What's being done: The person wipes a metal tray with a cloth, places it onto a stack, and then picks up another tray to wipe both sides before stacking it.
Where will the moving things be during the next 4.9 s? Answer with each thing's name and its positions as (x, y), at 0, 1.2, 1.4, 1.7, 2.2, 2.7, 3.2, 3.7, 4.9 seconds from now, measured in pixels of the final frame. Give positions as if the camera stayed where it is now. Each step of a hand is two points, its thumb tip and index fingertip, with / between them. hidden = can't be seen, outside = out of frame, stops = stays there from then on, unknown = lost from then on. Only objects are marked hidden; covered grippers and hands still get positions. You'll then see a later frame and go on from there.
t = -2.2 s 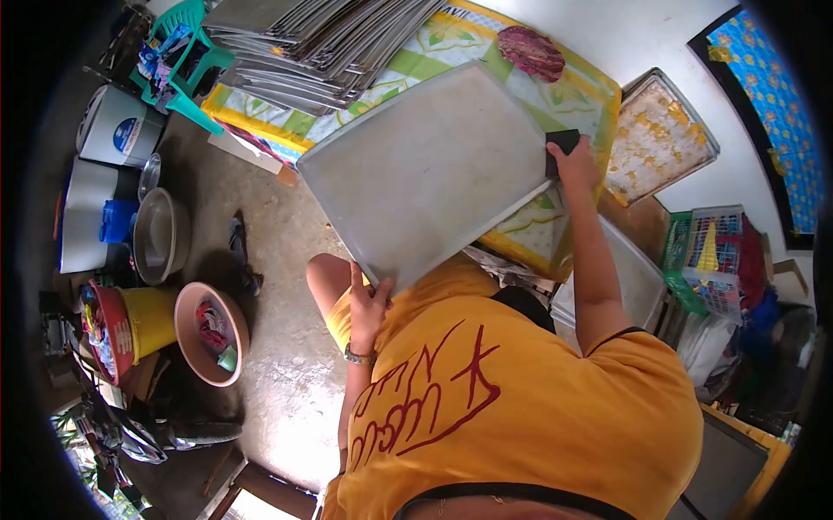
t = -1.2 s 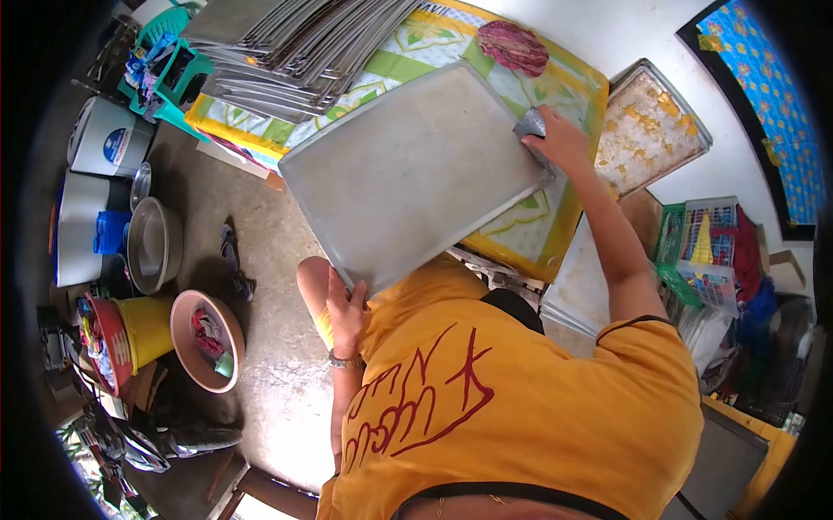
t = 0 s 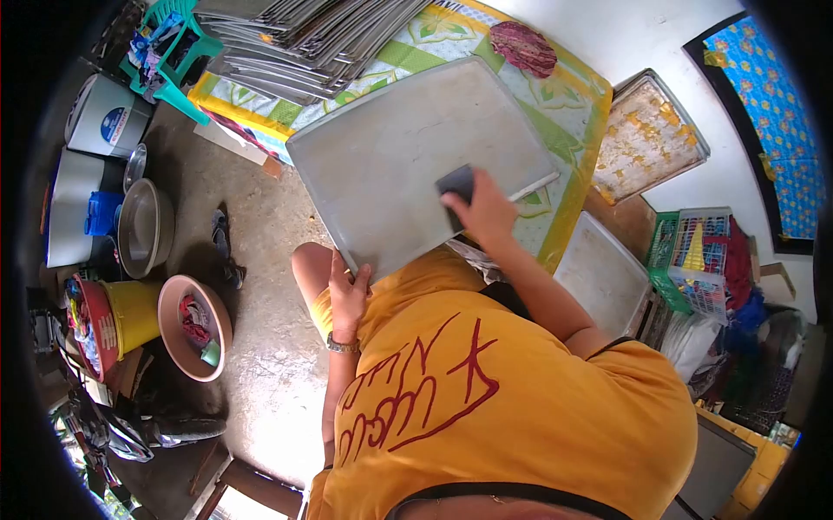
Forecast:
dark flat scraper: (456, 191) (530, 110) (472, 107) (488, 72) (385, 168) (336, 164) (373, 208) (284, 198) (428, 40)
left hand: (367, 266)/(339, 244) (368, 268)/(343, 247) (368, 269)/(343, 249) (367, 270)/(340, 251) (365, 270)/(348, 253) (361, 294)/(351, 260) (360, 289)/(355, 248) (358, 290)/(352, 255) (359, 265)/(333, 242)
right hand: (460, 190)/(491, 166) (512, 107)/(540, 105) (475, 104)/(500, 88) (479, 71)/(508, 62) (376, 179)/(395, 152) (323, 176)/(350, 140) (376, 220)/(395, 183) (303, 203)/(301, 193) (503, 39)/(521, 30)

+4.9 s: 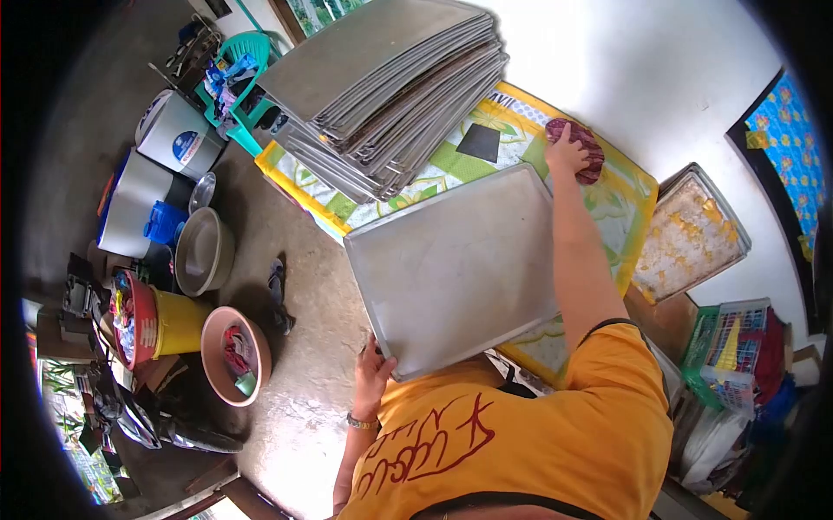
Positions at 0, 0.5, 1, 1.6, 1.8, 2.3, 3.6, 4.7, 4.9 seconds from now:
maroon striped cloth: (575, 151) (539, 198) (425, 223) (375, 259) (441, 250) (308, 330) (550, 196) (390, 348) (468, 289)
left hand: (393, 361)/(374, 335) (395, 354)/(368, 323) (395, 354)/(363, 321) (388, 344)/(376, 325) (386, 333)/(376, 317) (390, 339)/(382, 324) (384, 323)/(379, 326) (362, 310)/(370, 307) (356, 333)/(365, 326)
right hand: (550, 142)/(569, 130) (510, 201)/(531, 172) (405, 229)/(405, 211) (371, 241)/(377, 223) (421, 234)/(432, 212) (310, 318)/(305, 304) (532, 188)/(533, 179) (388, 327)/(389, 325) (470, 261)/(467, 251)

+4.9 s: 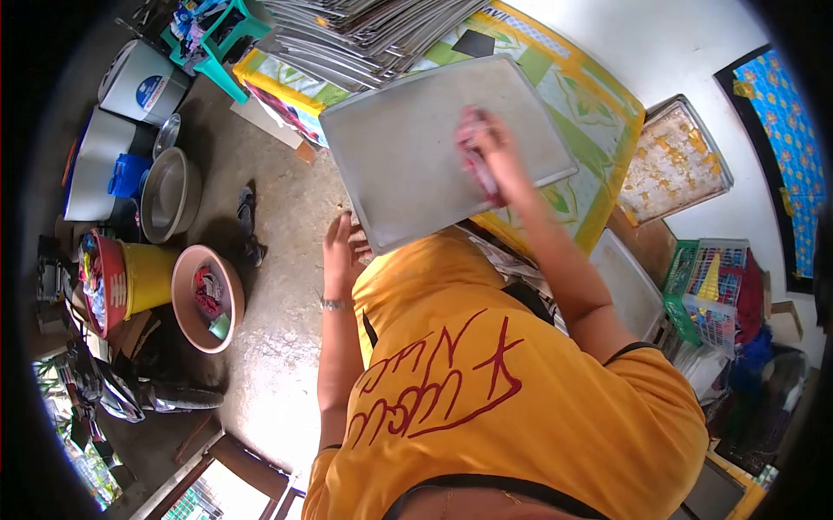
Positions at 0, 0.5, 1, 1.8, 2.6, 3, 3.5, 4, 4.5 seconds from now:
maroon striped cloth: (479, 155) (456, 199) (282, 174) (436, 221) (488, 157) (439, 194) (532, 174) (455, 212) (499, 199)
left hand: (349, 216)/(357, 212) (378, 256)/(377, 236) (349, 261)/(349, 247) (381, 267)/(377, 235) (359, 253)/(363, 243) (383, 255)/(386, 242) (383, 248)/(386, 240) (377, 249)/(372, 234) (380, 244)/(359, 223)
right hand: (480, 128)/(473, 122) (439, 179)/(445, 166) (265, 155)/(272, 146) (439, 236)/(436, 226) (497, 129)/(494, 113) (430, 193)/(450, 157) (523, 163)/(528, 143) (463, 225)/(470, 195) (495, 192)/(510, 177)

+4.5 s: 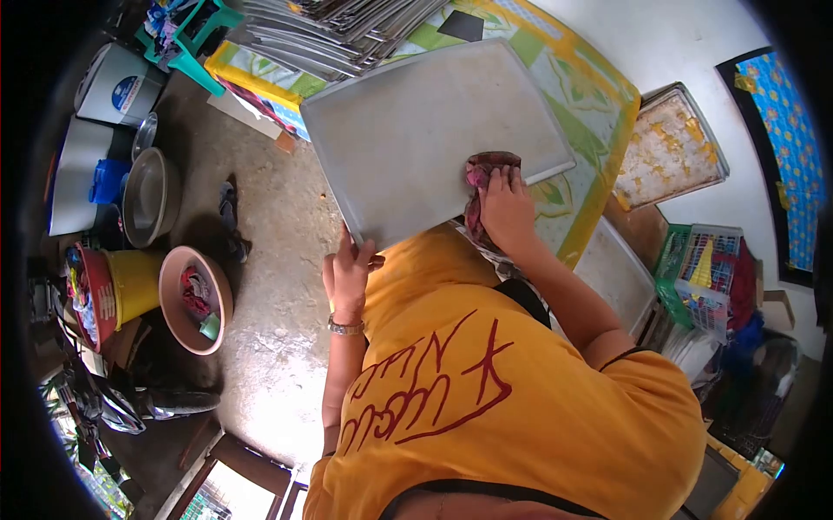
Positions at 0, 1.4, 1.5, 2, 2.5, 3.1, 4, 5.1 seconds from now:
maroon striped cloth: (491, 192) (535, 134) (497, 152) (299, 156) (509, 143) (386, 102) (368, 168) (337, 153)
left hand: (367, 245)/(342, 223) (373, 251)/(343, 223) (375, 247)/(345, 221) (369, 238)/(343, 218) (368, 200)/(325, 179) (367, 202)/(323, 180) (377, 256)/(375, 240) (379, 251)/(377, 257)
right hand: (487, 185)/(502, 168) (527, 120)/(529, 124) (495, 139)/(499, 139) (313, 129)/(311, 129) (491, 148)/(497, 119) (355, 106)/(366, 81) (358, 200)/(347, 177) (318, 165)/(314, 147)

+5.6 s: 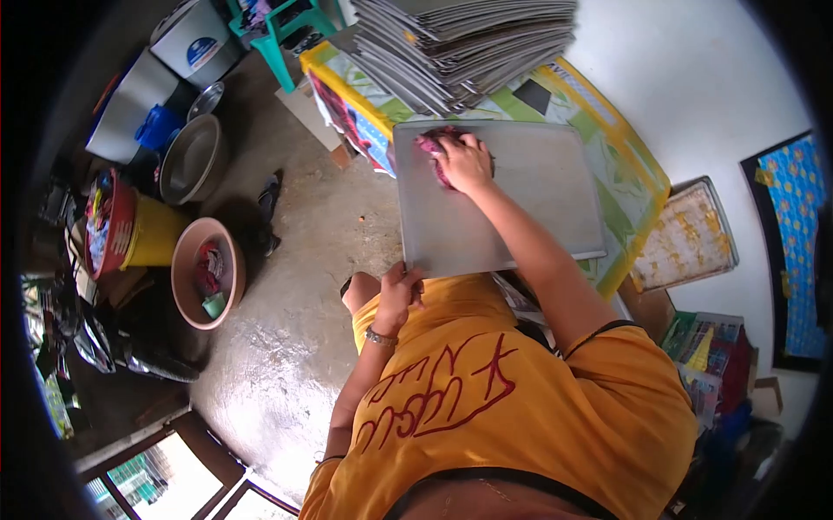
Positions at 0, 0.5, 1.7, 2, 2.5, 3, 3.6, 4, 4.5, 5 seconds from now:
rectangular metal baking tray: (500, 195) (495, 201) (501, 199) (504, 200) (507, 200) (507, 196) (496, 206) (506, 209) stops
maroon striped cloth: (452, 156) (574, 156) (447, 263) (560, 263) (529, 215) (441, 156) (588, 172) (602, 237) (609, 303) (572, 224)
left hand: (418, 270)/(417, 276) (420, 272)/(422, 275) (396, 250)/(410, 257) (406, 256)/(410, 260) (385, 214)/(394, 216) (404, 223)/(401, 238) (405, 232)/(403, 249) (403, 232)/(402, 243) (399, 231)/(401, 233) (391, 216)/(382, 213)
right hand: (437, 155)/(442, 139) (566, 140)/(576, 136) (448, 275)/(439, 270) (555, 275)/(546, 265) (533, 231)/(526, 219) (417, 157)/(415, 139) (580, 158)/(586, 150) (598, 228)/(599, 214) (607, 286)/(611, 282) (576, 207)/(580, 199)

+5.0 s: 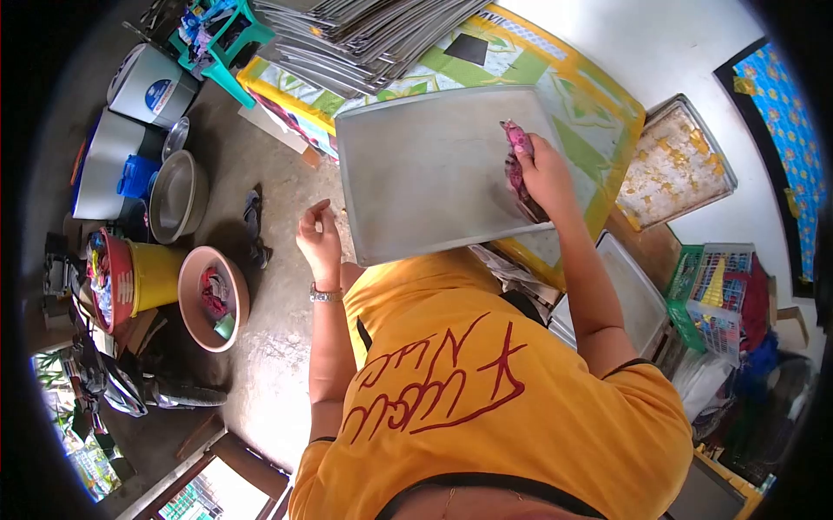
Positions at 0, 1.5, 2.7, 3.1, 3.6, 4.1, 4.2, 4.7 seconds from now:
rectangular metal baking tray: (448, 173) (479, 92) (411, 38) (418, 36) stops
maroon striped cloth: (522, 169) (663, 153) (532, 3) (402, 100) (410, 104) (340, 122) (344, 126) (266, 89)
left hand: (330, 205)/(325, 204) (351, 107)/(356, 98) outside outside outside stops
right hand: (521, 149)/(526, 140) (682, 148)/(688, 144) (516, 1)/outside (414, 92)/(439, 96) (409, 84)/(410, 75) (319, 133)/(307, 122) (314, 139)/(297, 131) (268, 101)/(278, 72)

